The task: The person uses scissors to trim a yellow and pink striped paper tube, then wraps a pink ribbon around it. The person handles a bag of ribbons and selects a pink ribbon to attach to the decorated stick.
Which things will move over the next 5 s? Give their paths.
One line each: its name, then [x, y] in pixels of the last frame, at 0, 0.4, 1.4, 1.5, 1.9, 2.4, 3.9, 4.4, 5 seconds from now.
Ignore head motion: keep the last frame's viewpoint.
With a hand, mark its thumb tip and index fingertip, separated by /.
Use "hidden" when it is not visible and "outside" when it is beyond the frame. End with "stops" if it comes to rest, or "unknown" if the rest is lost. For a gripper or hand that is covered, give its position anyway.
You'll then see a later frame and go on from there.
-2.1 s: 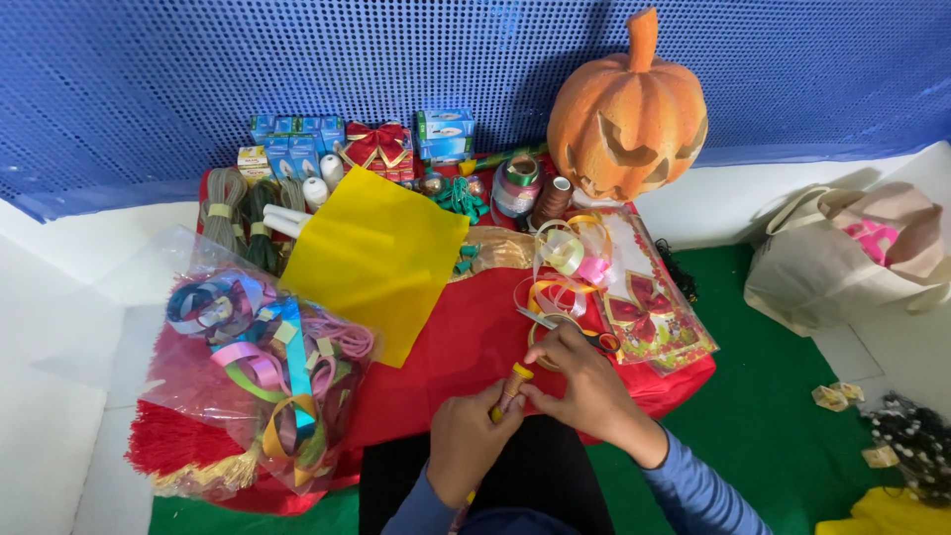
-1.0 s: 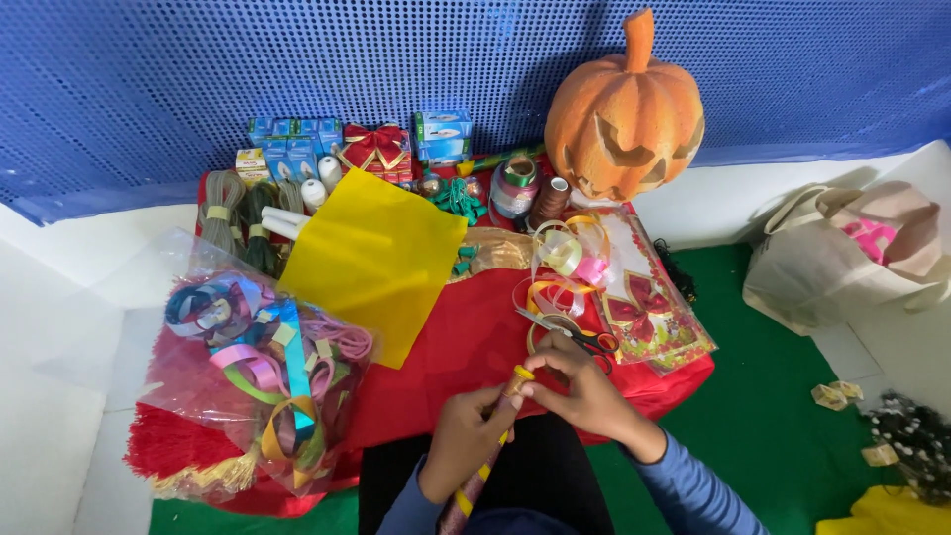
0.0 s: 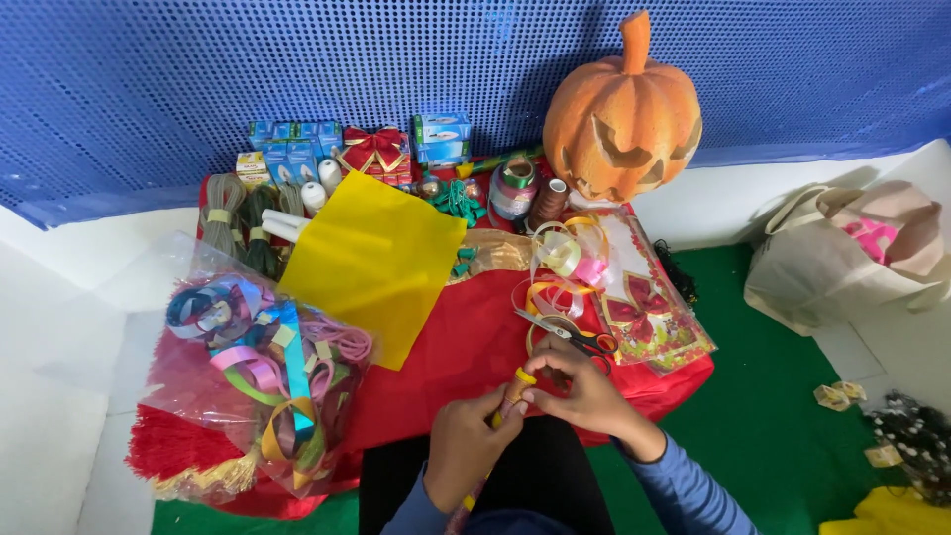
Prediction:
yellow and pink striped paper tube: [487, 453] [486, 446] [499, 360] [498, 354] [488, 345] [491, 355] [487, 362] [489, 355] [494, 376]
left hand: [523, 406]/[519, 406] [520, 407]/[512, 398] [511, 364]/[511, 342] [508, 359]/[505, 328] [496, 354]/[490, 339] [507, 364]/[493, 323] [497, 367]/[482, 315] [492, 363]/[479, 310] [493, 384]/[505, 360]
right hand: [523, 392]/[525, 379] [522, 395]/[522, 378] [538, 381]/[537, 360] [520, 386]/[520, 362] [491, 382]/[497, 345] [489, 368]/[490, 352] [480, 373]/[488, 350] [485, 370]/[484, 361] [479, 377]/[486, 357]

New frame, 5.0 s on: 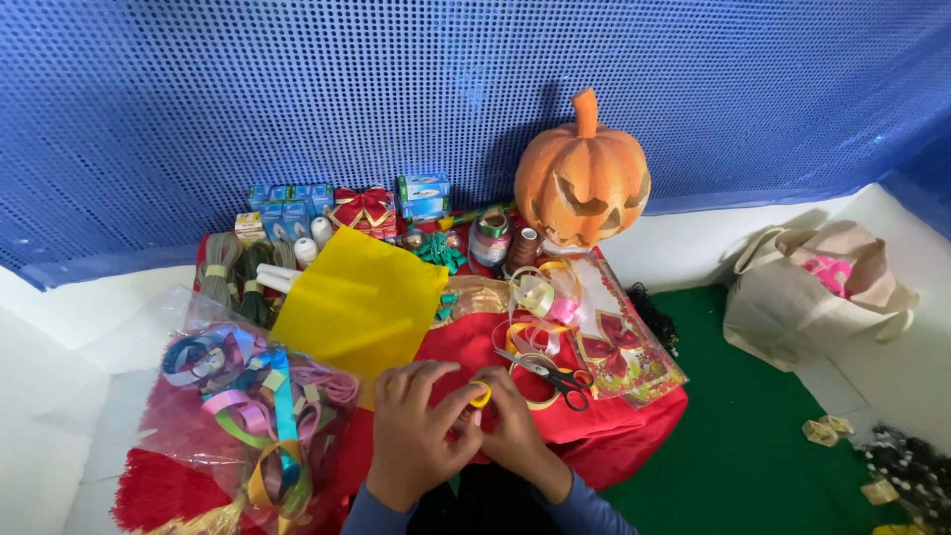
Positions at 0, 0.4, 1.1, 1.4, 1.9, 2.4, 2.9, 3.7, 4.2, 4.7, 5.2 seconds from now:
yellow and pink striped paper tube: [473, 407] [468, 404] [462, 391] [464, 389] [469, 388] [468, 387] [466, 389] [464, 378] [457, 377] [457, 374] [458, 362]
left hand: [469, 411]/[479, 388] [485, 395]/[468, 390] [465, 391]/[460, 379] [476, 389]/[468, 374] [472, 393]/[465, 349] [470, 391]/[469, 356] [479, 390]/[474, 355] [476, 363]/[468, 353] [467, 352]/[460, 350] [446, 340]/[448, 305] [454, 378]/[441, 345]

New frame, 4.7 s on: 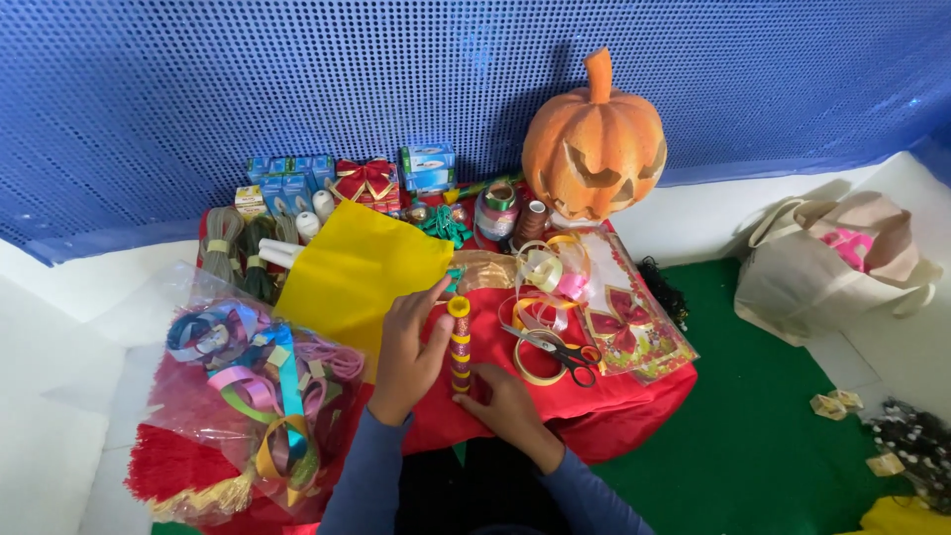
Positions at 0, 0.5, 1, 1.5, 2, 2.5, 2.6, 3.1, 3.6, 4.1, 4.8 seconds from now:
yellow and pink striped paper tube: [461, 348] [463, 336] [458, 329] [449, 330] [471, 363] [473, 363] [471, 360] [453, 376] [449, 378] [446, 376] [436, 385]
clear plastic bag of ribbons: [256, 385] [256, 385] [256, 385] [256, 385] [256, 385] [256, 385] [245, 380] [245, 387] [275, 384] [309, 435] [317, 426]
left hand: [448, 314]/[450, 278] [457, 352]/[445, 318] [465, 356]/[452, 338] [454, 352]/[450, 344] [461, 383]/[443, 352] [339, 449]/[311, 418] [338, 452]/[294, 423] [324, 456]/[292, 424] [289, 490]/[301, 452] [239, 528]/[246, 479] [254, 495]/[252, 457]
right hand: [456, 398]/[463, 368] [455, 394]/[463, 373] [453, 394]/[464, 375] [452, 403]/[459, 375] [481, 412]/[480, 407] [488, 389]/[486, 391] [486, 385]/[486, 388] [477, 393]/[484, 396] [475, 395]/[481, 400] [475, 396]/[480, 397] [466, 400]/[475, 394]

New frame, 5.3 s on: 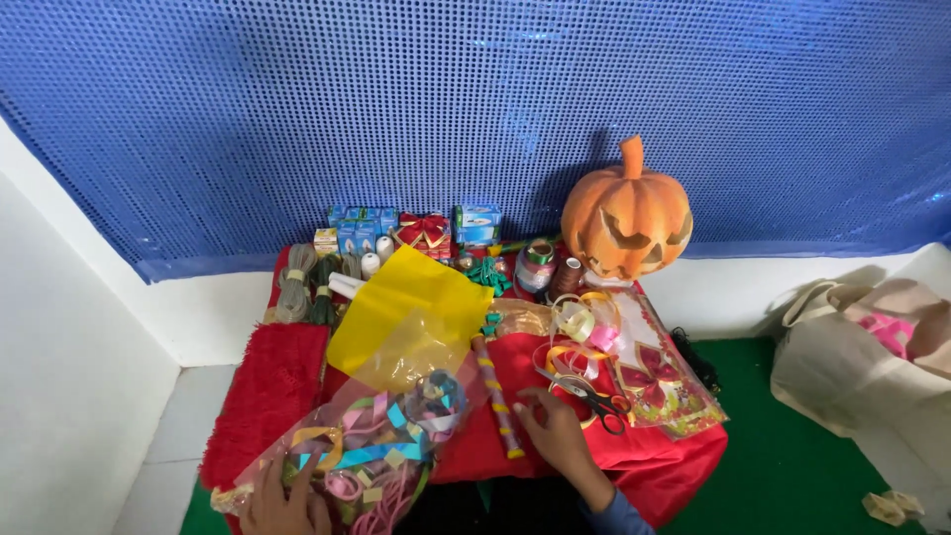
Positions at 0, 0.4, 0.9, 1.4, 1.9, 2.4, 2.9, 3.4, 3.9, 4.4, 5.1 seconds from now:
right hand: [518, 406]/[520, 396] [507, 370]/[503, 357] [475, 364]/[458, 354] [449, 374]/[429, 365] [422, 373]/[412, 380] [421, 405]/[407, 396] [425, 408]/[417, 398] [457, 318]/[457, 319] [516, 279]/[518, 282] [514, 307]/[511, 310] [459, 367]/[454, 360]

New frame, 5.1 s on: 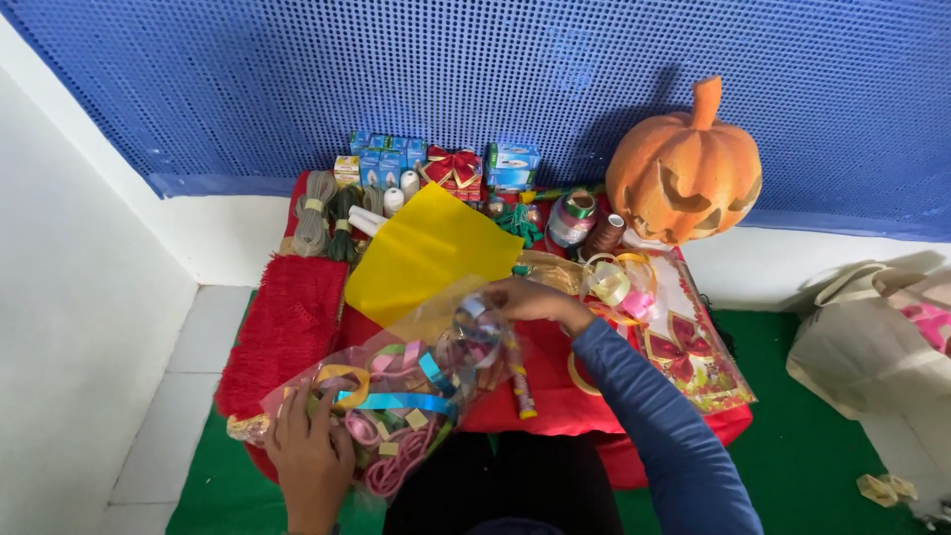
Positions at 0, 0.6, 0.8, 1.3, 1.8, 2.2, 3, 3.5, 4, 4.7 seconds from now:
clear plastic bag of ribbons: [394, 394] [388, 397] [388, 396] [395, 401] [401, 397] [402, 393] [425, 399] [420, 399] [424, 395] [420, 403]
light green ribbon: hidden hidden hidden [424, 352] [547, 263] [669, 245] [634, 281] [557, 292] [522, 290] [556, 298]
left hand: [331, 426]/[332, 391] [323, 424]/[320, 389] [324, 422]/[320, 389] [329, 427]/[319, 393] [322, 425]/[317, 391] [325, 410]/[315, 382] [354, 381]/[350, 350] [349, 381]/[354, 354] [336, 372]/[342, 348] [333, 372]/[340, 352]
right hand: [479, 320]/[473, 311] [412, 359]/[390, 343] [396, 356]/[395, 353] [438, 344]/[438, 342] [560, 255]/[558, 255] [690, 238]/[685, 244] [652, 270]/[656, 273] [566, 312]/[553, 298] [539, 299]/[525, 288] [441, 367]/[426, 363]

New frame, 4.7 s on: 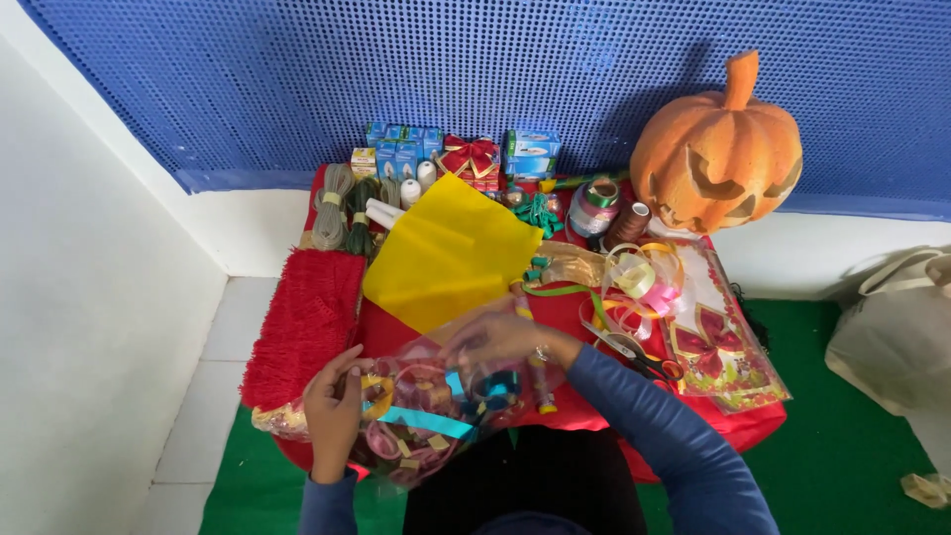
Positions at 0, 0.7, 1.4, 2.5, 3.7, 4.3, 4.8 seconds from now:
clear plastic bag of ribbons: [438, 398] [440, 404] [441, 398] [452, 396] [430, 304] [378, 276] [372, 293]
pink cord ribbon: [421, 372] [425, 368] [525, 318] [894, 272] [911, 307] [945, 335] outside
left hand: [352, 367]/[359, 347] [355, 368]/[362, 351] [351, 370]/[360, 351] [404, 365]/[376, 344] [343, 312]/[350, 311] [351, 299]/[292, 276] [462, 317]/[442, 282]
right hand: [459, 362]/[444, 357] [436, 374]/[436, 361] [549, 304]/[539, 303] [935, 267]/[931, 265] outside outside outside

